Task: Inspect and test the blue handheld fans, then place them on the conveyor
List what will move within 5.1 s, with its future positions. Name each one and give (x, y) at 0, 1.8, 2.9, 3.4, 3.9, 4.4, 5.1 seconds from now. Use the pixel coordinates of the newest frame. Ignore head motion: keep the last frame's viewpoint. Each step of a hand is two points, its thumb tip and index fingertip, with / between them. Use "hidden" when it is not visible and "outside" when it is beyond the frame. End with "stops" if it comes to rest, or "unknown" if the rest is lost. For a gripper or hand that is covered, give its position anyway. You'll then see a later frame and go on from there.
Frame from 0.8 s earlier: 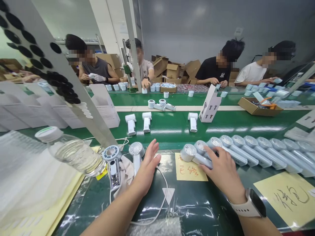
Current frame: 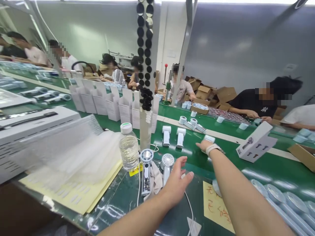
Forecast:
light blue handheld fan: (209, 142) (172, 170) (178, 160) (175, 161) (169, 159) (177, 163) (193, 160)
light blue handheld fan: (181, 137) (176, 155) (185, 155) (184, 157) (180, 155) (186, 158) (210, 169)
white charging cable: (191, 211) (191, 211) outside outside outside outside outside
left hand: (195, 173)/(187, 160) (189, 162)/(191, 160) (175, 158)/(180, 153) (163, 152)/(176, 160) (158, 149)/(173, 160) (165, 157)/(179, 165) (185, 157)/(189, 162)
right hand: (195, 139)/(197, 135) (165, 154)/(167, 145) (182, 191)/(180, 192) (182, 190)/(182, 202) (186, 189)/(184, 202) (187, 183)/(185, 200) (202, 179)/(201, 164)

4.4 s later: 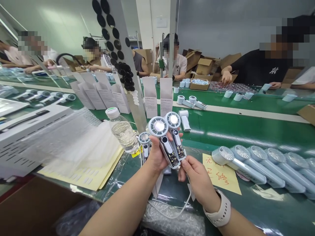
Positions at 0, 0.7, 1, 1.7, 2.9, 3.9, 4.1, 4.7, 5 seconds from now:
light blue handheld fan: (164, 140) (177, 135) (179, 138) (176, 137) (180, 140) (182, 145) (182, 144) (190, 146) (189, 147)
light blue handheld fan: (176, 134) (202, 142) (207, 140) (205, 141) (204, 143) (211, 150) (211, 150) (212, 146) (210, 148)
white charging cable: (181, 212) (185, 201) stops
left hand: (152, 136)/(172, 142) (176, 133)/(183, 138) (190, 151)/(185, 137) (187, 150)/(184, 135) (189, 144)/(186, 141) (194, 155)/(190, 146) (185, 142)/(188, 145) (191, 150)/(190, 141) (192, 148)/(187, 143)
right hand: (181, 157)/(181, 171) (196, 152)/(196, 138) (203, 150)/(200, 139) (200, 152)/(199, 142) (201, 147)/(200, 142) (214, 142)/(207, 148) (216, 141)/(208, 145) (220, 138)/(213, 131) (214, 143)/(208, 137)

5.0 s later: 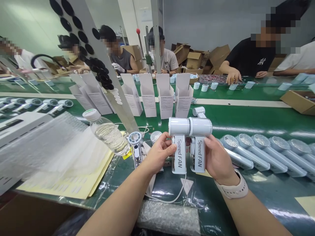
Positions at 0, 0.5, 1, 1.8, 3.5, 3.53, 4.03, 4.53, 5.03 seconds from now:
light blue handheld fan: (179, 143) (177, 164) (175, 159) (173, 151) (194, 150) stops
light blue handheld fan: (199, 142) (214, 156) (255, 151) (194, 162) (206, 157) stops
light blue handheld fan: (156, 139) (156, 139) hidden hidden (164, 136) (164, 136) (164, 139) (152, 134) (150, 136)
light blue handheld fan: (199, 113) (199, 113) (199, 113) (199, 113) (231, 111) (235, 109) (176, 131) (162, 132) (160, 132)
white charging cable: (177, 198) (177, 198) (177, 198) (177, 198) (177, 198) (177, 198) (177, 198) (177, 207) (171, 211)
left hand: (179, 144)/(176, 139) (178, 153)/(184, 148) unknown
right hand: (202, 137)/(197, 131) (191, 163)/(196, 138) (227, 159)/(218, 146) (175, 153)/(182, 133) (234, 114)/(230, 118) (239, 115)/(233, 118) (186, 146)/(176, 146) (174, 161)/(171, 163) (162, 162)/(169, 171)

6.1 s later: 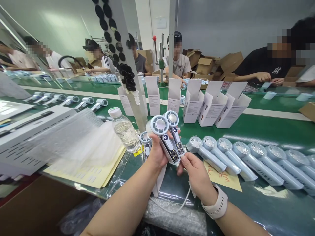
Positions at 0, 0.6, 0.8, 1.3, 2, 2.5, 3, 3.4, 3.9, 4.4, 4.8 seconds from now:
light blue handheld fan: (164, 137) (160, 134) (163, 135) (193, 175) (193, 177) (170, 154) (169, 147) (172, 130) (177, 134) stops
light blue handheld fan: (174, 131) (171, 131) (174, 132) (206, 184) (207, 187) (191, 158) (185, 140) (206, 139) (203, 141) stops
small white wiping cloth: (159, 181) (164, 176) (188, 166) (216, 164) (210, 165) (212, 170) (192, 169) (177, 169) stops
left hand: (150, 134)/(172, 139) (145, 124)/(165, 133) (151, 126)/(170, 136) (194, 150)/(199, 181) (198, 152)/(202, 183) (158, 135)/(177, 161) (166, 142)/(180, 145) (174, 132)/(178, 133) (184, 148)/(183, 133) (185, 146)/(184, 134) (184, 142)/(183, 134)
right hand: (181, 153)/(181, 166) (172, 164)/(167, 170) (203, 146)/(197, 146) (211, 156)/(202, 148) (203, 154)/(193, 155) (206, 138)/(206, 152) (188, 150)/(180, 140) (196, 148)/(196, 142) (198, 150)/(195, 142) (198, 148)/(195, 142) (198, 147)/(195, 143)

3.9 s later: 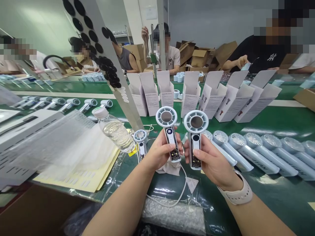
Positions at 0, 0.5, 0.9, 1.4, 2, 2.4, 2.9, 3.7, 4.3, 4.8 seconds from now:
light blue handheld fan: (169, 132) (171, 133) (171, 133) (173, 135) (173, 136) (173, 135) (176, 136) (171, 133) (164, 130) (165, 131)
light blue handheld fan: (196, 137) (195, 135) (195, 135) (197, 137) (199, 136) (200, 136) (202, 136) (198, 135) (183, 146) (183, 142)
left hand: (177, 146)/(176, 130) (177, 144)/(177, 131) (176, 139)/(176, 131) (180, 141)/(178, 139) (180, 141)/(179, 135) (180, 140)/(178, 135) (182, 139)/(177, 136) (177, 134)/(176, 136) (172, 133)/(165, 132) (172, 132)/(165, 132)
right hand: (191, 147)/(188, 139) (192, 145)/(189, 139) (191, 144)/(189, 140) (194, 141)/(190, 141) (195, 139)/(192, 139) (197, 139)/(194, 141) (204, 134)/(198, 141) (195, 139)/(196, 136) (176, 152)/(182, 143) (173, 158)/(184, 140)

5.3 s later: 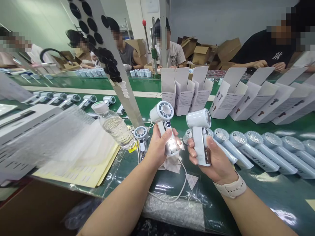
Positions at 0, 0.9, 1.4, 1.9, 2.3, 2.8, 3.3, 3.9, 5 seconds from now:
light blue handheld fan: (166, 127) (168, 129) (174, 128) (168, 128) (168, 132) (174, 132) (177, 135) (184, 134) (186, 154)
light blue handheld fan: (200, 134) (209, 130) (215, 129) (212, 131) (203, 134) (199, 138) (206, 140) (211, 135) (218, 152)
left hand: (174, 128)/(167, 127) (175, 131)/(170, 126) (175, 135)/(172, 130) (173, 133)/(167, 125) (178, 136)/(172, 132) (176, 131)/(175, 125) (185, 142)/(184, 133) (186, 136)/(186, 126) (189, 154)/(189, 140)
right hand: (208, 135)/(196, 140) (205, 137)/(204, 133) (213, 133)/(210, 132) (215, 130)/(206, 133) (209, 132)/(197, 131) (205, 135)/(196, 136) (209, 132)/(201, 137) (220, 131)/(212, 128) (197, 161)/(205, 132)

